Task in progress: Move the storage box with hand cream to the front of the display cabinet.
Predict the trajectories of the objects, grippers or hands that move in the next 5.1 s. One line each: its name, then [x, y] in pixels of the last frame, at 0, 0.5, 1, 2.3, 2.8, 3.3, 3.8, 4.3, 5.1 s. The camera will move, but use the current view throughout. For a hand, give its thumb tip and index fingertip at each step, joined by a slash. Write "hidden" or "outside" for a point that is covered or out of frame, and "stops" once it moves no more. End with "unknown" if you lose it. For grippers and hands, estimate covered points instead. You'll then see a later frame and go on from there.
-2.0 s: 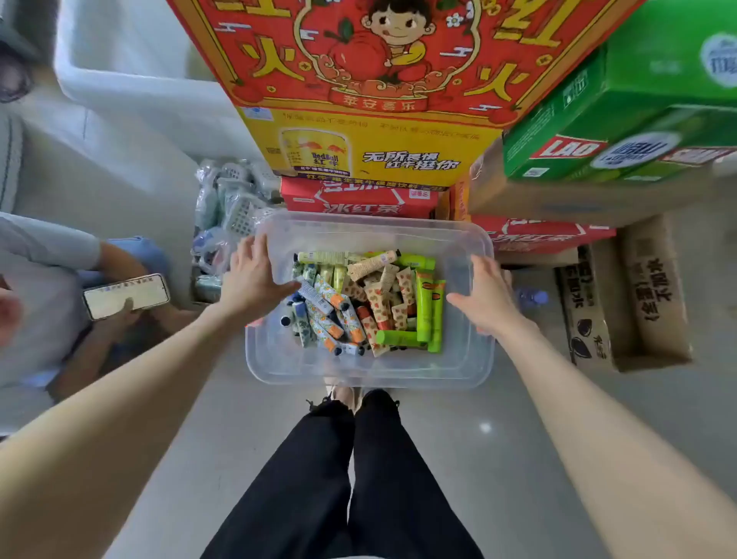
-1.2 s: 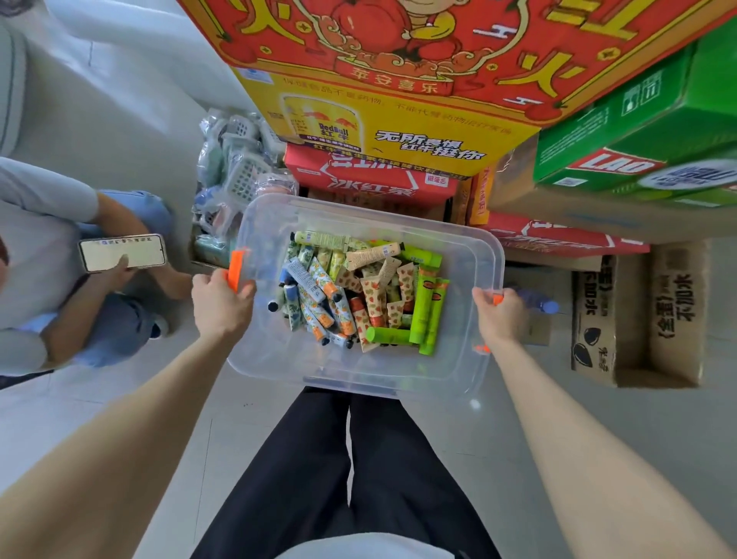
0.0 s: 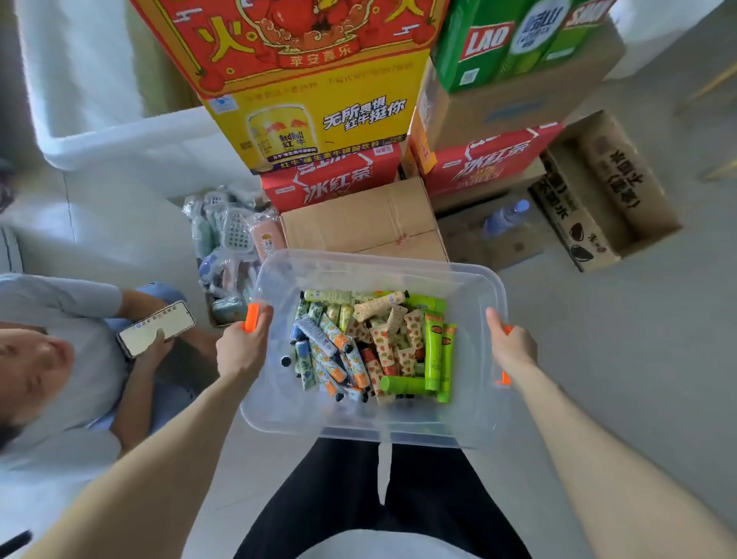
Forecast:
clear plastic storage box with orange handles: [377, 348] [445, 421] [620, 545] outside outside outside outside outside outside
bright green hand cream tube: [423, 303] [511, 393] [680, 547] outside outside outside outside outside outside
bright green hand cream tube: [433, 352] [505, 450] outside outside outside outside outside outside outside
bright green hand cream tube: [447, 363] [518, 473] outside outside outside outside outside outside outside
bright green hand cream tube: [405, 385] [463, 470] outside outside outside outside outside outside outside
left hand: [269, 305]/[263, 340] [363, 337]/[341, 371] [593, 446]/[542, 457] outside outside outside outside outside outside
right hand: [490, 308]/[493, 340] [581, 438]/[564, 465] outside outside outside outside outside outside outside

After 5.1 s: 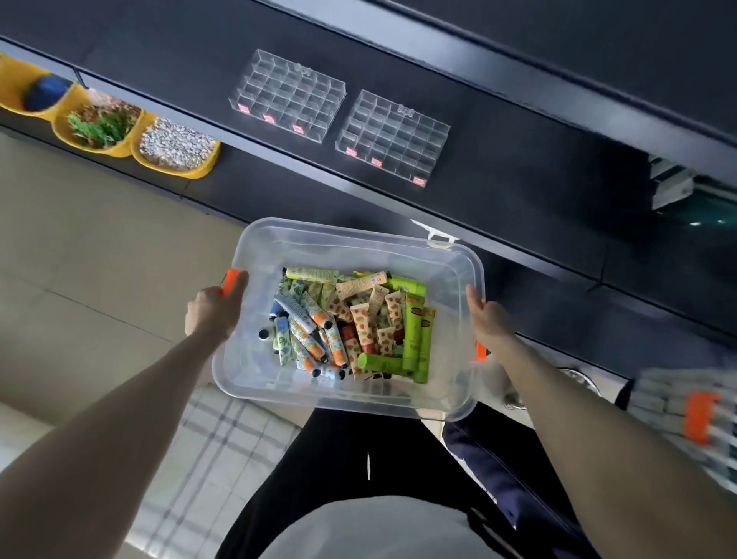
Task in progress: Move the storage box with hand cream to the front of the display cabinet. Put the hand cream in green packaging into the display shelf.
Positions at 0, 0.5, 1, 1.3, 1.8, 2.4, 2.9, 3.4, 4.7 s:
clear plastic storage box with orange handles: [351, 318] [310, 272] [281, 266] [291, 269] [290, 272] stops
bright green hand cream tube: [404, 286] [368, 258] [338, 261] [344, 261] [341, 263] [340, 262] [340, 262] [340, 262] [334, 173]
bright green hand cream tube: [412, 333] [369, 299] [329, 294] [336, 292] [334, 297] [334, 297] [334, 297] [335, 300] [366, 206]
bright green hand cream tube: [424, 345] [376, 304] [328, 298] [335, 297] [331, 304] stops
bright green hand cream tube: [382, 364] [341, 325] [300, 312] [310, 308] stops
left hand: [243, 269]/[235, 310] [213, 217]/[202, 253] [212, 207]/[204, 233] [226, 219]/[219, 240] [223, 224]/[218, 239] [246, 249]/[244, 238] [298, 254]/[295, 245] [314, 248]/[313, 253] [326, 159]/[321, 160]
right hand: [469, 285]/[471, 319] [418, 250]/[417, 281] [367, 268]/[368, 295] [369, 270]/[372, 291] [368, 272]/[375, 287] [333, 285]/[344, 276] [333, 279]/[342, 277] [328, 276]/[340, 273] [372, 188]/[380, 186]

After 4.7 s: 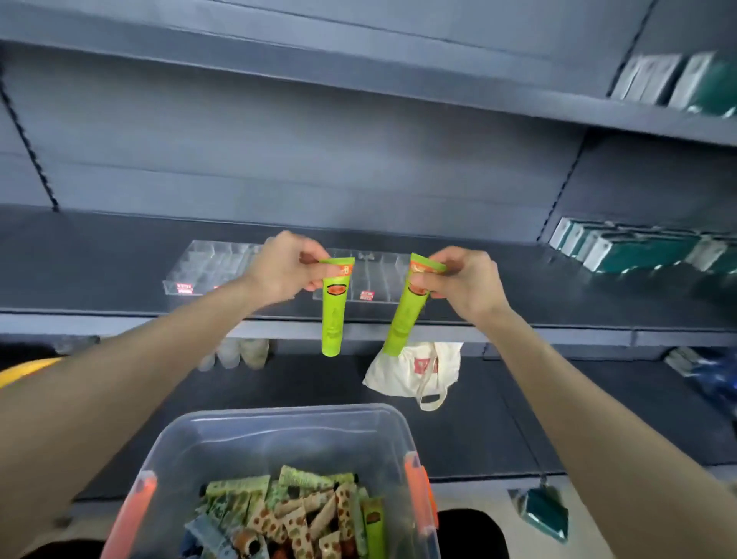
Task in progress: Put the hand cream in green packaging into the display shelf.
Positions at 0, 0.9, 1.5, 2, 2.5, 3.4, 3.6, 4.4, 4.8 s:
bright green hand cream tube: [335, 305] [408, 223] [408, 237] stops
bright green hand cream tube: [411, 304] [427, 231] [421, 239] stops
bright green hand cream tube: [374, 529] [374, 529] [374, 529] [374, 529] [374, 529] [374, 529] [374, 529] [364, 555] [350, 528]
left hand: [341, 268]/[334, 273] [404, 192]/[404, 192] [408, 198]/[411, 200] [401, 195]/[407, 196] [405, 191]/[404, 189] [296, 447]/[298, 429] [286, 501]/[285, 479] outside outside
right hand: [410, 281]/[421, 273] [436, 206]/[436, 202] [433, 210]/[429, 209] [427, 212]/[428, 209] [428, 208]/[430, 203] [344, 442]/[342, 430] [336, 495]/[338, 488] [347, 546]/[365, 521] [335, 499]/[343, 493]

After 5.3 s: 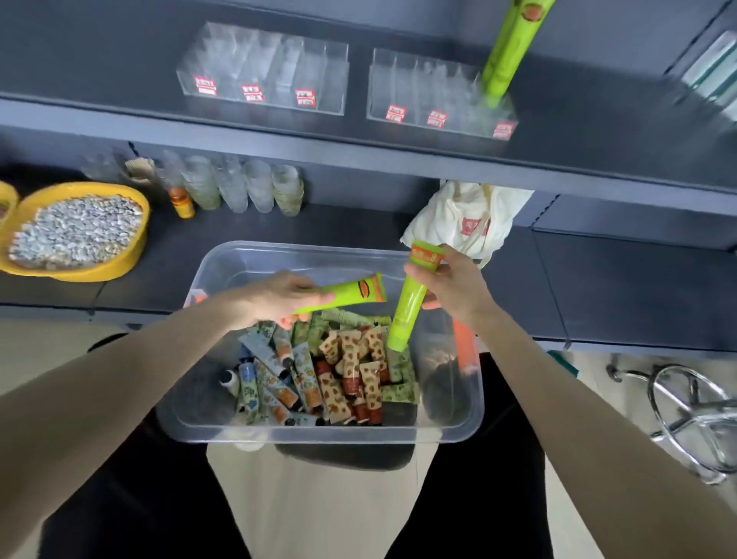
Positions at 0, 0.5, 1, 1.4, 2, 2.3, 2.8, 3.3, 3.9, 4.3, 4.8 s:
bright green hand cream tube: [412, 296] [531, 127] [573, 19] [559, 24] [541, 44] [514, 41] [517, 54] stops
bright green hand cream tube: [340, 295] [424, 109] [513, 12] [520, 33] [521, 46] [527, 50] [526, 55] [526, 57] [517, 75] [523, 79] [523, 79]
left hand: [336, 296]/[323, 311] [451, 128]/[445, 97] [535, 2]/outside [537, 3]/outside outside outside outside outside [547, 8]/outside outside [382, 114]/[379, 100]
right hand: [404, 266]/[414, 261] [524, 88]/[569, 59] outside outside outside outside outside outside outside outside [454, 115]/[446, 104]

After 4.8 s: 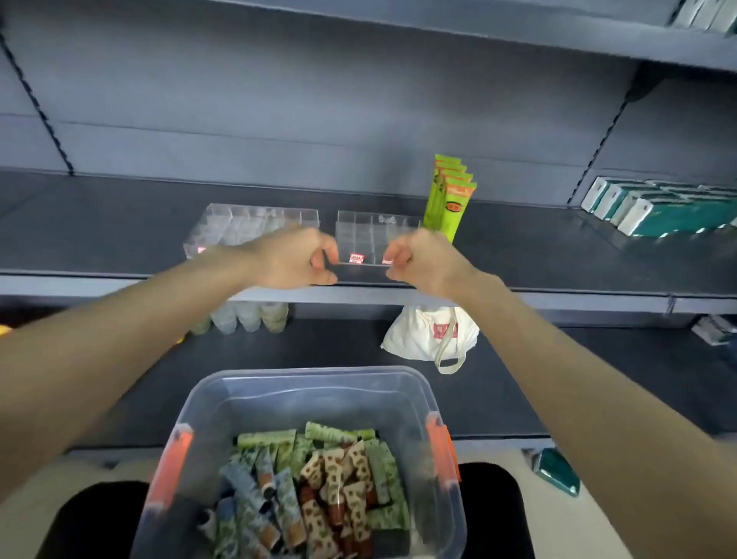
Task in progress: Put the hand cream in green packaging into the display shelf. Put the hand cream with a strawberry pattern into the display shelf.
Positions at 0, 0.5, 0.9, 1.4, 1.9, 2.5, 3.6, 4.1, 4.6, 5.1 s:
strawberry-pattern hand cream tube: hidden hidden [310, 476] [301, 464] [323, 322] [371, 193] [383, 196] stops
strawberry-pattern hand cream tube: hidden hidden [335, 484] [337, 466] [370, 315] [407, 186] [403, 191] [400, 199] stops
left hand: [337, 277]/[335, 265] [282, 455]/[281, 444] [311, 470]/[309, 450] [295, 450]/[298, 450] [321, 303]/[320, 305] [370, 173]/[371, 171] [385, 180]/[387, 177] [383, 181]/[385, 180] [379, 175]/[382, 165] [358, 185]/[361, 174]
right hand: [393, 270]/[387, 261] [340, 452]/[339, 443] [335, 466]/[340, 431] [332, 454]/[343, 440] [374, 303]/[376, 297] [411, 171]/[410, 164] [404, 172]/[402, 168] [402, 180]/[399, 176] [407, 170]/[400, 166] [398, 176]/[391, 170]

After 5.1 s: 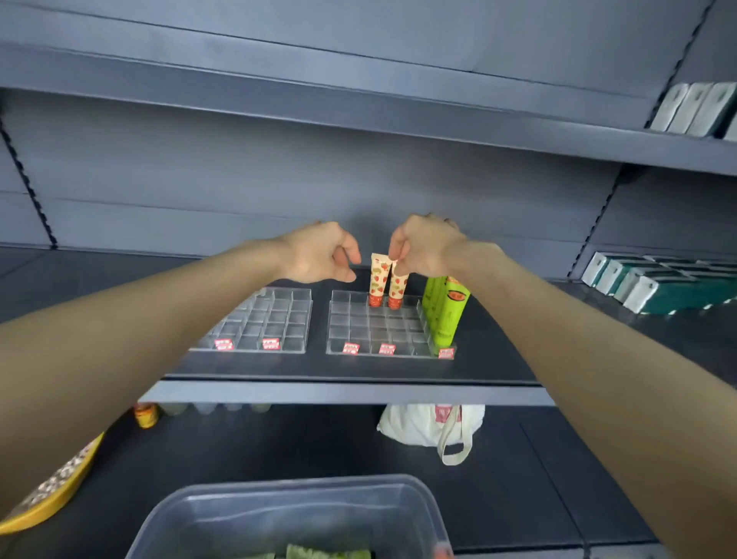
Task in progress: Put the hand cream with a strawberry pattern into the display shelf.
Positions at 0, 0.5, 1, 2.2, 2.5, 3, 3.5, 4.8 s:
strawberry-pattern hand cream tube: hidden hidden outside [306, 551] [324, 414] [373, 290] [379, 285] [381, 293]
strawberry-pattern hand cream tube: hidden hidden outside [366, 554] [385, 407] [406, 280] [400, 287] [400, 295]
left hand: [354, 277]/[358, 263] [297, 531]/[304, 501] outside [303, 545]/[296, 542] [317, 401]/[317, 398] [373, 270]/[374, 266] [379, 270]/[381, 266] [367, 268]/[368, 261]
right hand: [397, 266]/[389, 258] [362, 516]/[353, 502] outside [366, 546]/[366, 546] [386, 396]/[389, 386] [412, 258]/[406, 252] [400, 263]/[398, 259] [395, 264]/[386, 259]

